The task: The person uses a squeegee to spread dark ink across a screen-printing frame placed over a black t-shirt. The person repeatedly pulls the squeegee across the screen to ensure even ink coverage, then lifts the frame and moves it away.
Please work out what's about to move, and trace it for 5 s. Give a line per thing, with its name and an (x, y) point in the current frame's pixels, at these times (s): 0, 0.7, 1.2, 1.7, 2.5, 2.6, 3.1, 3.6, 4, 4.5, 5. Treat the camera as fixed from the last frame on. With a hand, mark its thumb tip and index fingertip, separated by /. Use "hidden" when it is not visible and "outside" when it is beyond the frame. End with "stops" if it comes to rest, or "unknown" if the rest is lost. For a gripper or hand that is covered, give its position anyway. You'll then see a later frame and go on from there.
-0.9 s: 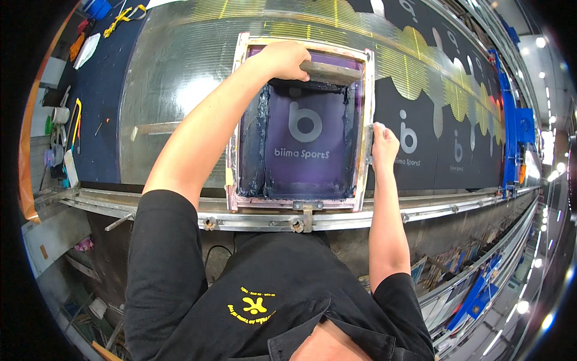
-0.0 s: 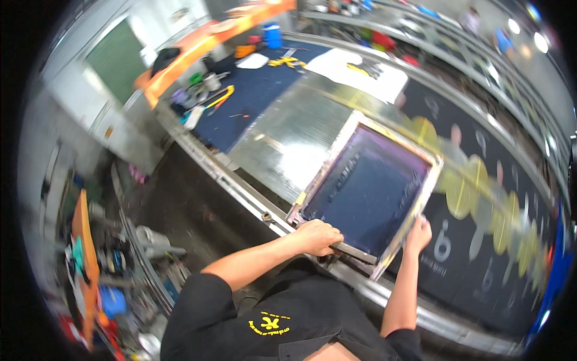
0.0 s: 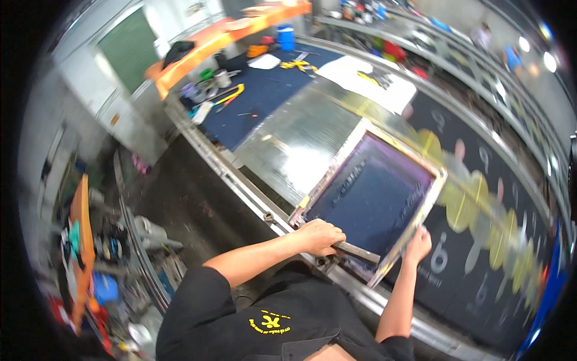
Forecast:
purple screen-printing frame: (371, 199) (332, 135) (151, 120) (125, 145) (129, 110) (137, 103) (166, 79) (197, 60) (218, 48) (248, 32) (268, 22)
ink-covered squeegee: (344, 246) (271, 152) (144, 164) (125, 186) (109, 138) (115, 125) (145, 86) (185, 60) (210, 43) (234, 29) (257, 19)
left hand: (335, 252)/(336, 240) (243, 141)/(279, 146) (134, 178)/(149, 167) (115, 191)/(123, 185) (104, 136)/(109, 138) (109, 124)/(114, 124) (141, 84)/(147, 85) (181, 58)/(187, 59) (209, 40)/(213, 42) (231, 26)/(236, 29) (255, 17)/(260, 19)
right hand: (420, 224)/(418, 227) (458, 187)/(461, 190) (209, 113)/(221, 109) (151, 133)/(156, 132) (149, 104)/(151, 114) (156, 101)/(158, 111) (183, 85)/(179, 93) (204, 67)/(204, 75) (221, 59)/(218, 65) (258, 37)/(256, 44) (276, 25)/(275, 30)

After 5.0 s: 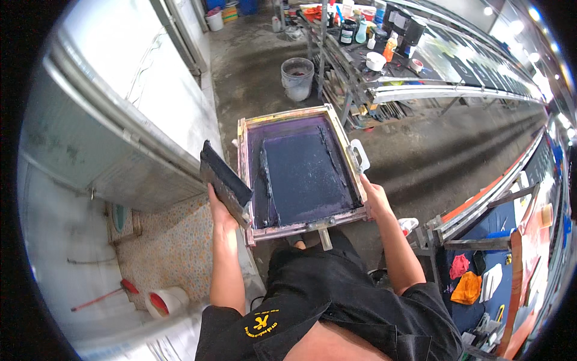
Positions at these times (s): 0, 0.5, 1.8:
purple screen-printing frame: (302, 173) (293, 109) (294, 69)
ink-covered squeegee: (225, 183) (239, 105) (265, 70)
left hand: (209, 182)/(229, 175) (227, 99)/(243, 102) (260, 63)/(268, 72)
right hand: (363, 175)/(357, 188) (341, 127)/(335, 140) (304, 84)/(314, 94)

